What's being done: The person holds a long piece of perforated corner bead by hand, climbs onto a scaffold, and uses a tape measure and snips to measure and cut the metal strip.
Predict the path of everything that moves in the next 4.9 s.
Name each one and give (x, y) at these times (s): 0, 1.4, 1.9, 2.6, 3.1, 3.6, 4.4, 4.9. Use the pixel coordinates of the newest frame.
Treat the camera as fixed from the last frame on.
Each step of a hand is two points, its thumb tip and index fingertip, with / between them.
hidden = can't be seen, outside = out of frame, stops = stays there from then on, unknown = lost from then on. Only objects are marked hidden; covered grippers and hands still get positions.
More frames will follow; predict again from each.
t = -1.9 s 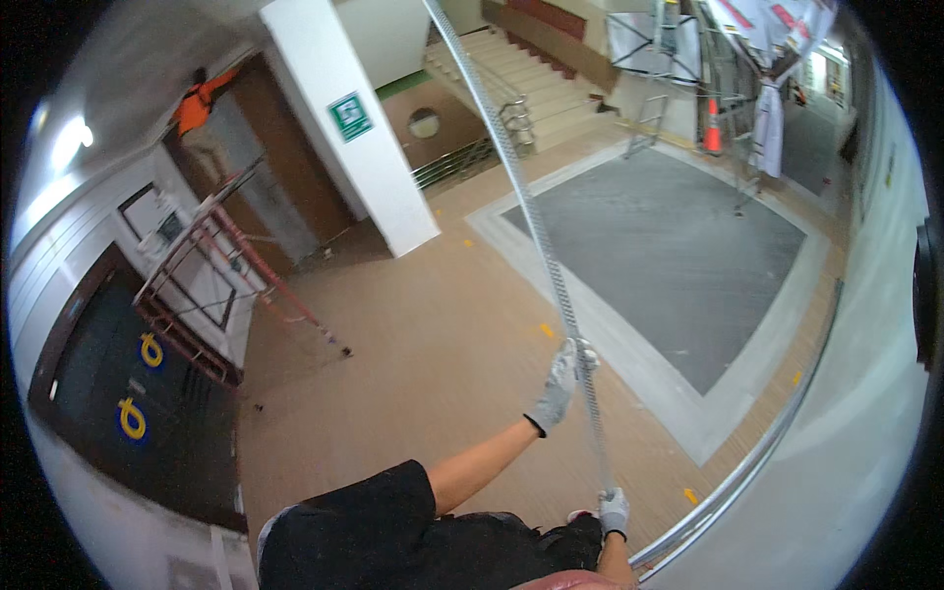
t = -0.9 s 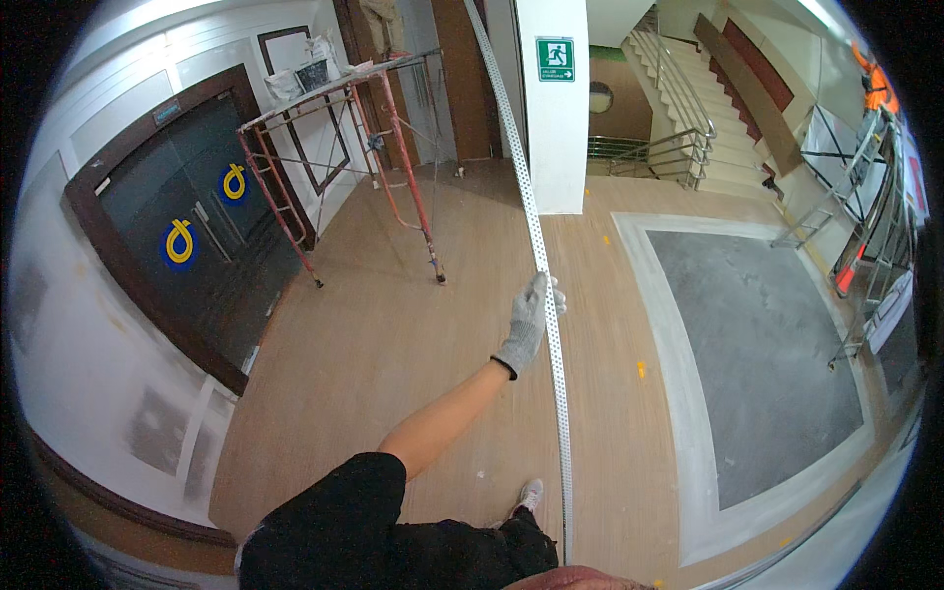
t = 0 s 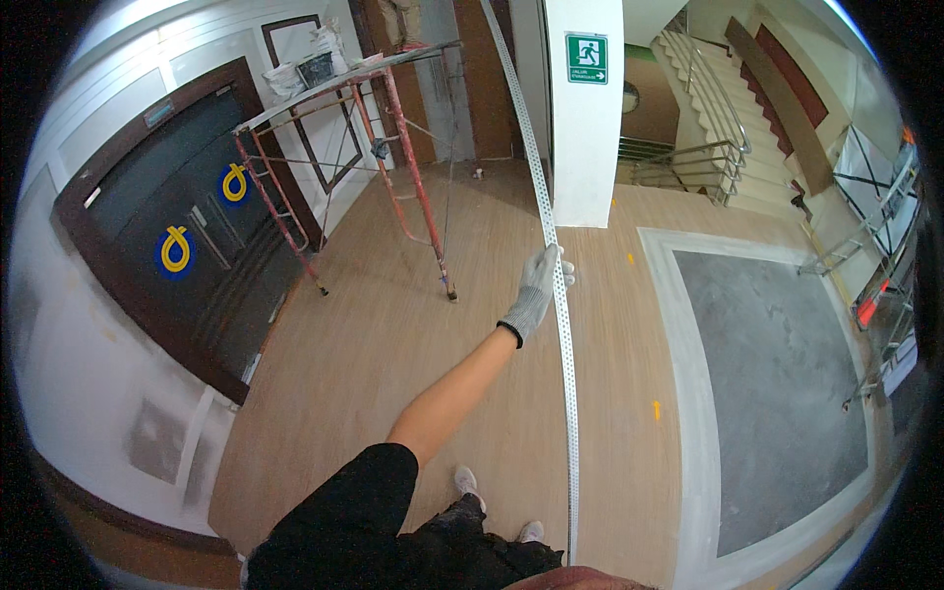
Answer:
long perforated metal corner bead: (558, 273) (474, 192) (397, 129) (369, 98) (419, 77) (513, 40) (545, 58) (581, 183)
left hand: (554, 245)/(563, 254) (471, 182)/(472, 184) (411, 103)/(411, 107) (397, 72)/(398, 76) (446, 61)/(450, 62) (508, 43)/(511, 48) (502, 131)/(522, 142) (532, 159)/(537, 157)
right hand: (556, 570)/(557, 575) (479, 370)/(485, 376) (378, 257)/(401, 253) (334, 177)/(361, 169) (395, 129)/(424, 132) (540, 110)/(557, 101) (540, 49)/(554, 50) (537, 124)/(552, 131)

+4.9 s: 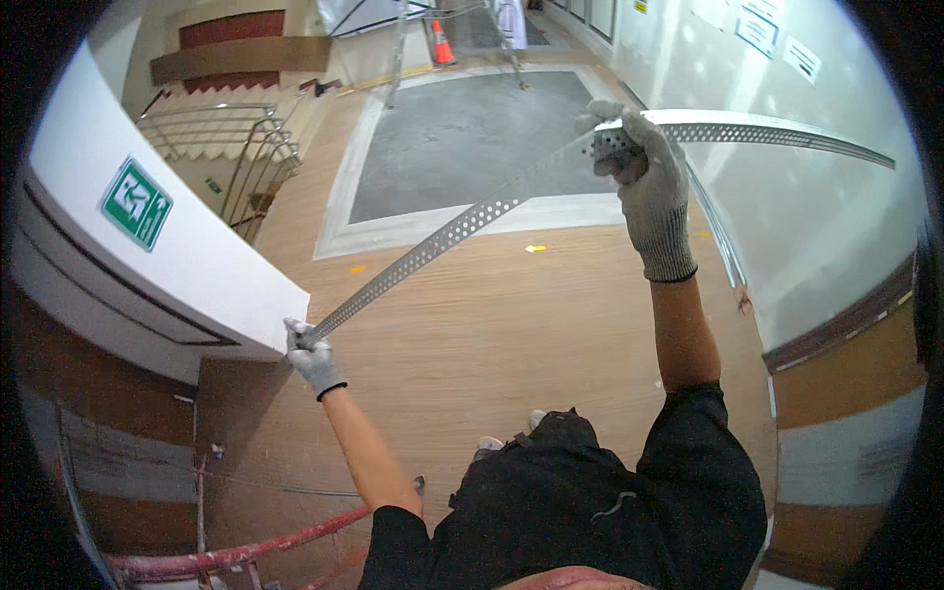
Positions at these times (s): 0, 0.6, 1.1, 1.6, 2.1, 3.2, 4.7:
long perforated metal corner bead: (546, 170) (558, 276) (532, 288) (459, 310) (457, 322) (316, 382) (173, 403)
left hand: (288, 328)/(284, 319) (289, 292)/(287, 278) (276, 247)/(280, 235) (240, 229)/(254, 223) (219, 254)/(230, 254) (152, 362)/(155, 357) (194, 432)/(201, 409)
right hand: (634, 116)/(599, 116) (687, 257)/(674, 240) (663, 289)/(646, 284) (618, 311)/(635, 290) (585, 338)/(576, 324) (507, 374)/(511, 375) (149, 417)/(163, 421)

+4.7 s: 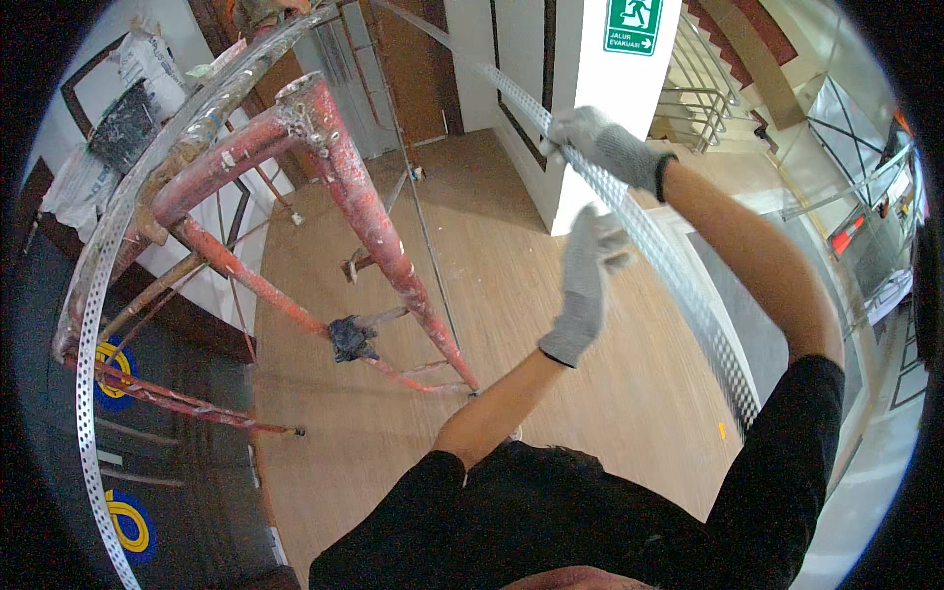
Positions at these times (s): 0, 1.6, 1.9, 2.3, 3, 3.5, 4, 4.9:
long perforated metal corner bead: (590, 167) hidden hidden (156, 159) (149, 283) (200, 340) outside outside
left hand: (582, 213)/(598, 210) outside (143, 41)/(172, 17) (178, 255)/(171, 228) (159, 514)/(133, 440) (206, 516)/(182, 438) outside outside

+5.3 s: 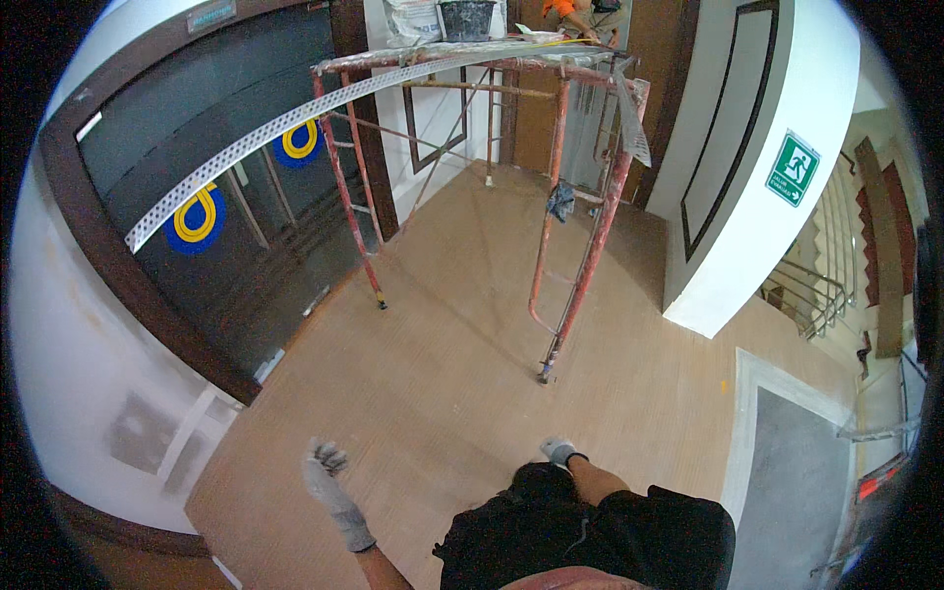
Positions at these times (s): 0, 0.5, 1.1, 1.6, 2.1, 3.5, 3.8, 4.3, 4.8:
long perforated metal corner bead: (625, 96) (625, 96) (601, 85) (573, 80) (617, 59) (654, 117) (664, 87) stops
left hand: (308, 454)/(318, 440) (358, 422)/(368, 418) (387, 338)/(394, 327) (391, 316)/(400, 309) (468, 255)/(481, 251) (626, 78)/(625, 79) (650, 71)/(650, 79) (652, 68)/(657, 73) (652, 62)/(655, 69)
right hand: (538, 448)/(543, 448) (625, 286)/(629, 275) (585, 145)/(600, 103) (575, 157)/(567, 130) (657, 61)/(678, 28) (680, 287)/(665, 252) (669, 256)/(693, 232) (708, 311)/(737, 317) (704, 325)/(730, 332)

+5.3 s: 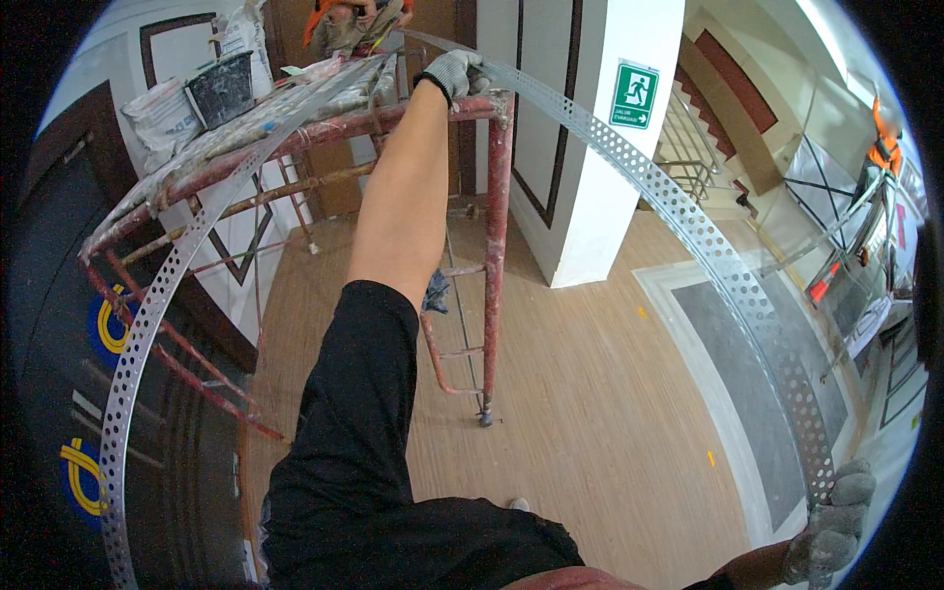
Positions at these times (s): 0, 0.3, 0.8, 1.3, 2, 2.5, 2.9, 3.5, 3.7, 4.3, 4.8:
long perforated metal corner bead: (549, 100) (548, 103) (547, 107) (549, 110) (543, 108) (509, 100) (500, 102) (506, 114) (504, 114) (524, 125) (499, 136)
left hand: (480, 56)/(486, 65) (472, 55)/(479, 64) (480, 60)/(488, 71) (473, 81)/(485, 73) (465, 84)/(457, 74) (479, 88)/(462, 75) (480, 83)/(463, 71) (477, 90)/(460, 73) (474, 79)/(461, 70) (462, 78)/(449, 72) (496, 84)/(494, 65)
right hand: (797, 557)/(812, 542) (797, 560)/(810, 546) (797, 558)/(809, 542) (798, 553)/(808, 541) (835, 538)/(865, 495) (796, 550)/(812, 555) (762, 575)/(790, 570) outside/(770, 584) outside/(769, 586) (762, 556)/(834, 494) (759, 571)/(829, 514)

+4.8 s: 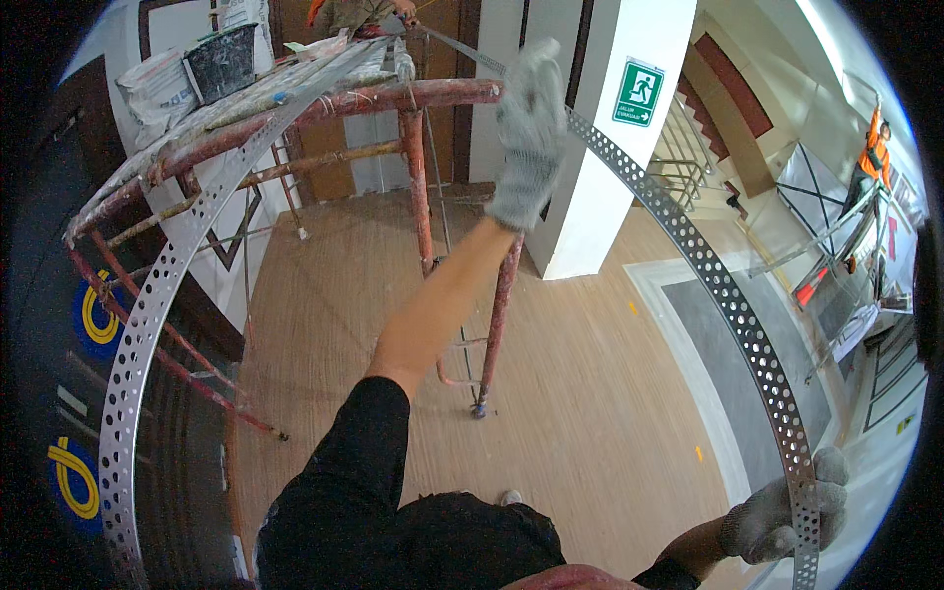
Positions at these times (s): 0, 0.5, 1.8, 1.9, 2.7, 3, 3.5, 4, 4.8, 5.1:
long perforated metal corner bead: (575, 124) (573, 117) (736, 310) (774, 349) (819, 458) (805, 440) (752, 423) (542, 265) (306, 166) (301, 260)
left hand: (553, 71)/(550, 51) (691, 281)/(706, 187) (738, 406)/(762, 341) (731, 427)/(755, 369) (730, 396)/(719, 311) (702, 415)/(690, 338) (712, 444)/(691, 354) (533, 367)/(552, 291) (231, 250)/(278, 224) (206, 291)/(266, 285)

